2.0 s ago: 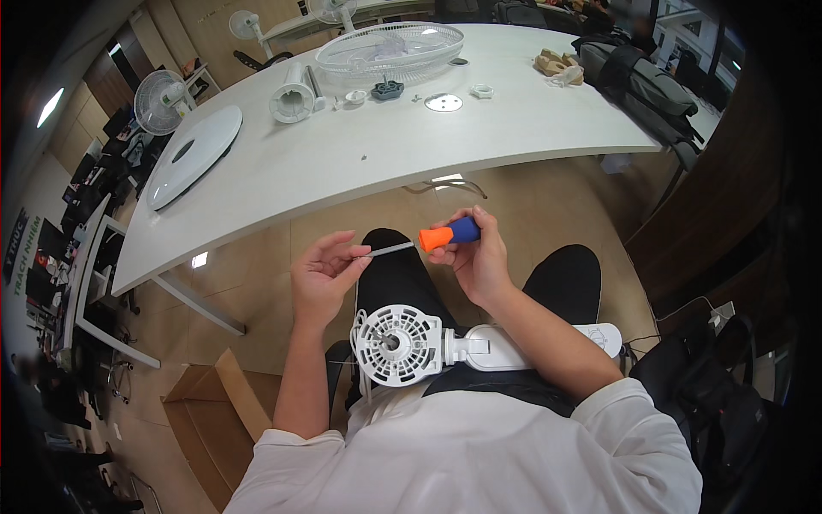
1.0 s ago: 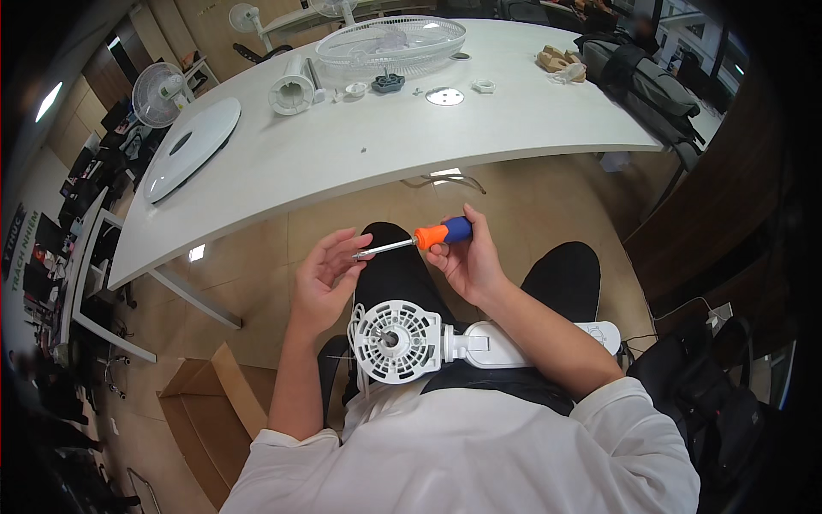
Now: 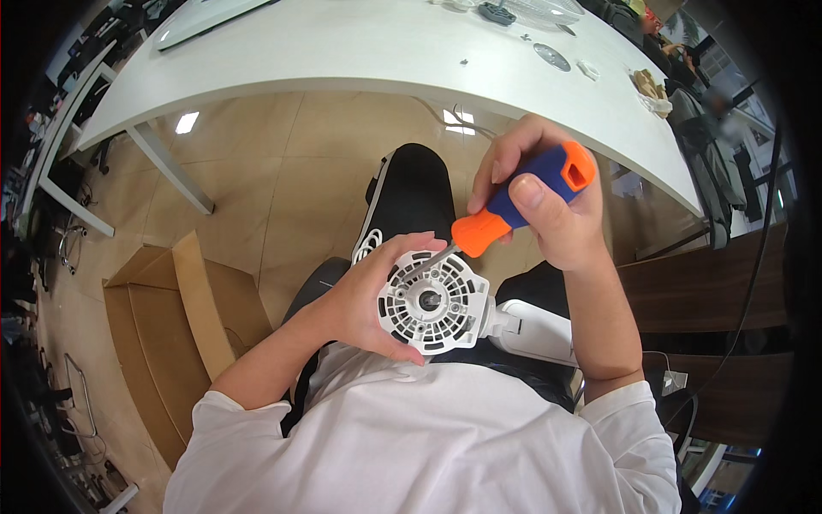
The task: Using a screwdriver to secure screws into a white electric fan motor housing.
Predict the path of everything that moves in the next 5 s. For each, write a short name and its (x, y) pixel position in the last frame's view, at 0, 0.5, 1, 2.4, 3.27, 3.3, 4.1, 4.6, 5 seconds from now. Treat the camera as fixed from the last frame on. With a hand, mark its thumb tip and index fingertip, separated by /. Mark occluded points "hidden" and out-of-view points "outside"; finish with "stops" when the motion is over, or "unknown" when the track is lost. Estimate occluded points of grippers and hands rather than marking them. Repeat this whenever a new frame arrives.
orange and blue screwdriver: (482, 231) (445, 229) (417, 252) (408, 291) (390, 302) (391, 303) (384, 261) (343, 255) (358, 276)
white fan motor housing with control column: (442, 303) (443, 310) (437, 326) (430, 327) (436, 306) (439, 297) (428, 334) (415, 326) (408, 325)
left hand: (418, 362)/(432, 236) (420, 365)/(436, 253) (418, 356)/(429, 253) (402, 304)/(418, 266) (412, 302)/(397, 242) (408, 301)/(387, 239) (398, 320)/(398, 272) (389, 318)/(395, 271) (376, 291)/(382, 272)
right hand: (499, 177)/(496, 173) (398, 271)/(423, 220) (368, 299)/(391, 245) (423, 339)/(365, 281) (354, 361)/(347, 322) (366, 372)/(348, 340) (337, 303)/(336, 287) (271, 279)/(318, 284) (337, 244)/(321, 248)

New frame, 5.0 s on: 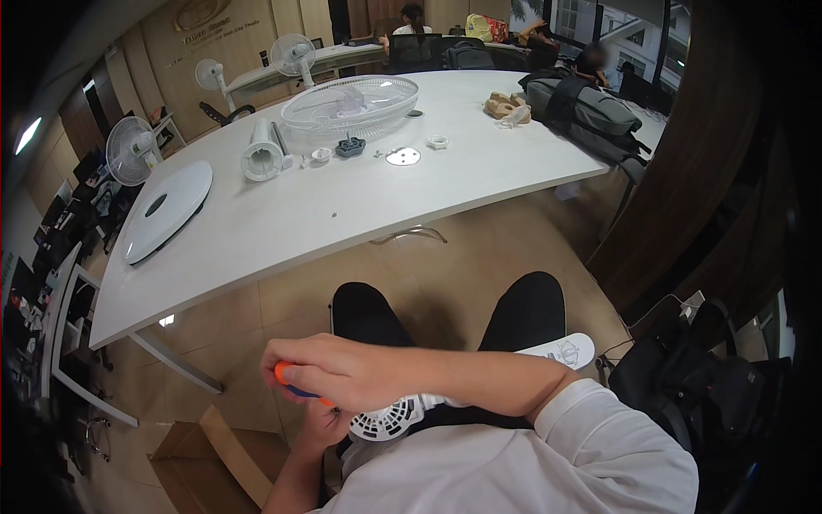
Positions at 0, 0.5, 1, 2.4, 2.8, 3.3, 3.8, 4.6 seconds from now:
orange and blue screwdriver: (303, 389) (317, 377) (333, 394) hidden hidden hidden hidden hidden
white fan motor housing with control column: (392, 416) (396, 406) (399, 402) (397, 415) (401, 408) (401, 399) stops
left hand: (356, 403)/(355, 388) (359, 401)/(358, 387) (365, 390)/(366, 379) (371, 390)/(371, 376) stops
right hand: (282, 376)/(280, 382) (299, 399)/(315, 365) (357, 418)/(318, 411) (362, 398)/(363, 394) (353, 393)/(347, 384) (370, 387)/(357, 377) (362, 391)/(336, 376) (354, 379)/(344, 368)

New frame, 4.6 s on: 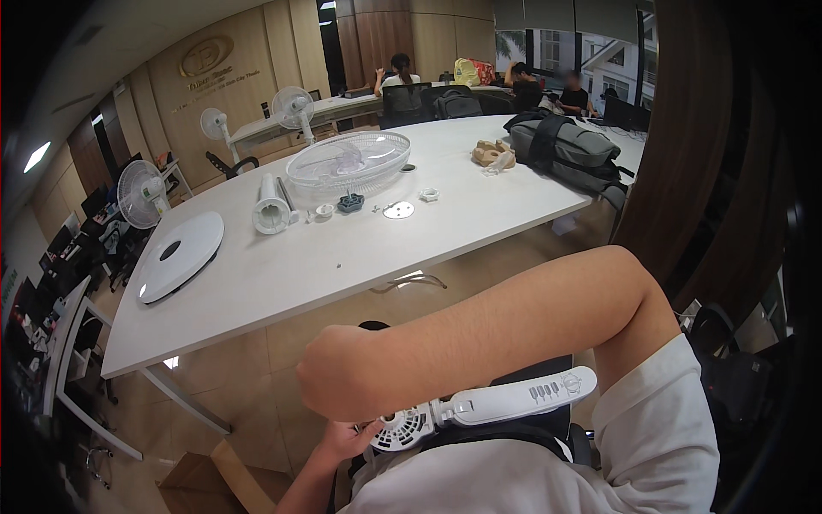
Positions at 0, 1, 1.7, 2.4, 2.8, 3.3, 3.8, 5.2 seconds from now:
orange and blue screwdriver: hidden (361, 409) (352, 412) (355, 412) (357, 412) hidden hidden (413, 371)
left hand: (379, 422)/(381, 409) (381, 418)/(387, 399) (383, 421)/(385, 409) (386, 420)/(387, 408) (387, 418)/(387, 410) (386, 418)/(386, 417) (384, 418)/(386, 415) (372, 419)/(371, 388)
right hand: (362, 403)/(353, 395) (355, 395)/(368, 370) (354, 404)/(366, 381) (367, 390)/(363, 380) (378, 389)/(381, 373) (375, 404)/(373, 398) (377, 406)/(376, 402) (414, 337)/(404, 365)

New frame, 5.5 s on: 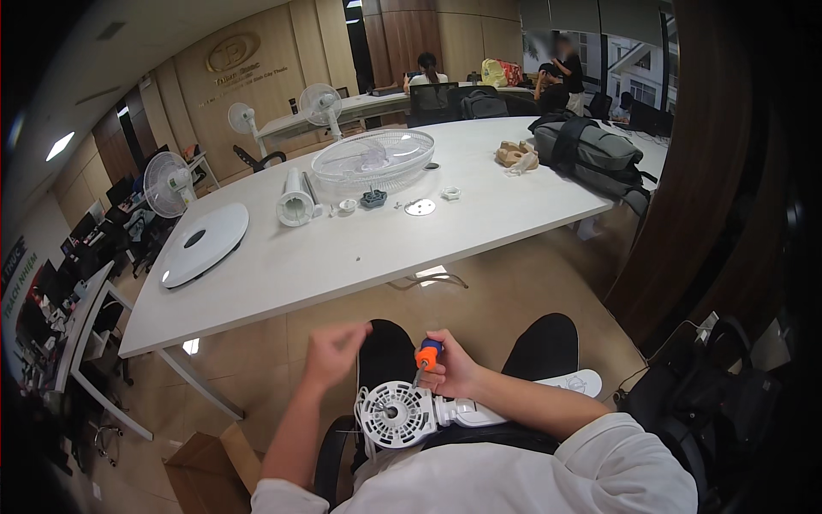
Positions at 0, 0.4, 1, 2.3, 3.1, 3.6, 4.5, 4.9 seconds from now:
orange and blue screwdriver: (426, 359) (426, 341) (427, 337) (415, 341) (409, 342) (403, 346) (396, 347) (394, 350)
small metal screw: (357, 258) hidden hidden (357, 346) (355, 351) (346, 350) (339, 350) (335, 350)
left hand: (364, 332)/(367, 322) (360, 256)/(347, 243) (356, 255)/(352, 254) (356, 356)/(353, 342) (352, 356)/(347, 343) (343, 353)/(336, 339) (334, 350)/(325, 339) (329, 349)/(322, 339)
right hand: (429, 330)/(438, 363) (438, 321)/(436, 350) (444, 320)/(446, 350) (436, 324)/(437, 348) (432, 325)/(436, 351) (426, 328)/(436, 360) (423, 334)/(418, 353) (420, 339)/(417, 358)

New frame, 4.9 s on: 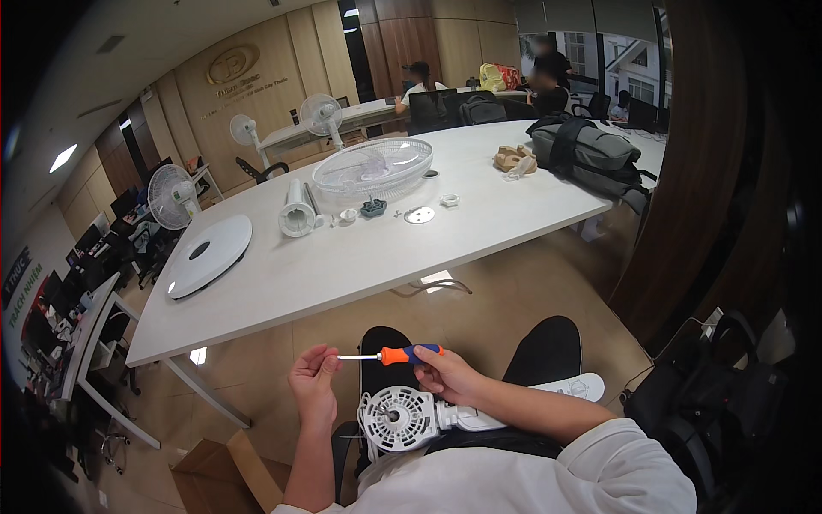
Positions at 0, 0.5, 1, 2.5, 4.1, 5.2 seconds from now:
orange and blue screwdriver: (394, 356) (398, 355) (398, 356) (411, 348) (410, 407) (361, 416)
white fan motor housing with control column: (407, 418) (407, 418) (407, 418) (411, 419) (416, 418) (426, 442)
left hand: (331, 356)/(324, 346) (340, 362)/(329, 350) (340, 364)/(336, 352) (372, 430)/(381, 378) (416, 455)/(396, 393) (401, 442)/(401, 418)
right hand: (420, 345)/(418, 364) (427, 334)/(408, 366) (428, 334)/(407, 367) (441, 325)/(421, 362) (405, 428)/(408, 398) (362, 445)/(347, 406)

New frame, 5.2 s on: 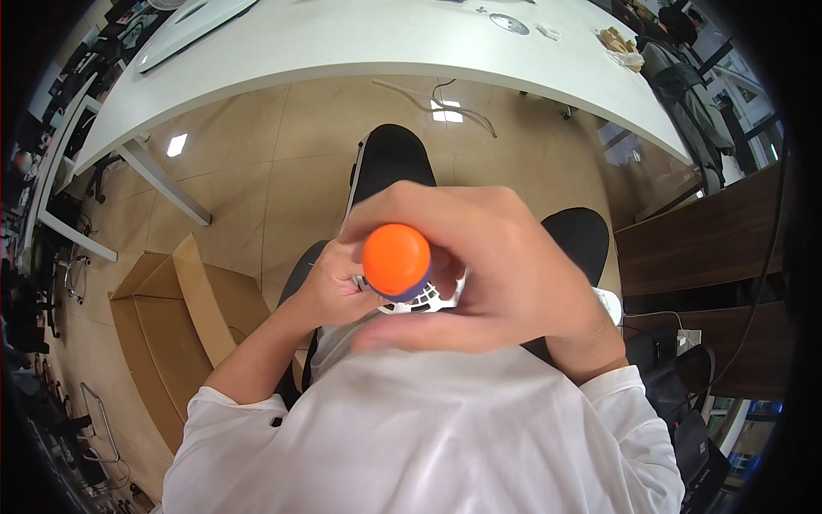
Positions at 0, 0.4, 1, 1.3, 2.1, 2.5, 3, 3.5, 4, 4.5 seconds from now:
orange and blue screwdriver: (396, 266) (421, 290) (394, 281) (421, 272) (412, 281) (405, 280) (417, 275) (408, 298) (410, 321) (380, 274)
white fan motor housing with control column: (424, 298) (466, 280) (443, 274) (451, 256) (414, 280) (403, 273) (437, 289) (425, 291) (412, 291) (425, 284)
left hand: (405, 296)/(417, 263) (407, 296)/(420, 278) (406, 290)/(415, 257) (413, 288)/(426, 263) (399, 292)/(402, 275) (395, 280)/(400, 266) (413, 287)/(408, 271) (412, 282)/(419, 273) (405, 286)/(426, 255) (403, 278)/(405, 265)
right hand: (378, 321)/(375, 241) (388, 342)/(395, 270) (409, 336)/(364, 245) (378, 324)/(411, 233) (393, 343)/(344, 242) (366, 335)/(370, 255) (417, 308)/(402, 244) (437, 311)/(391, 274) (428, 372)/(374, 323) (367, 313)/(371, 239)

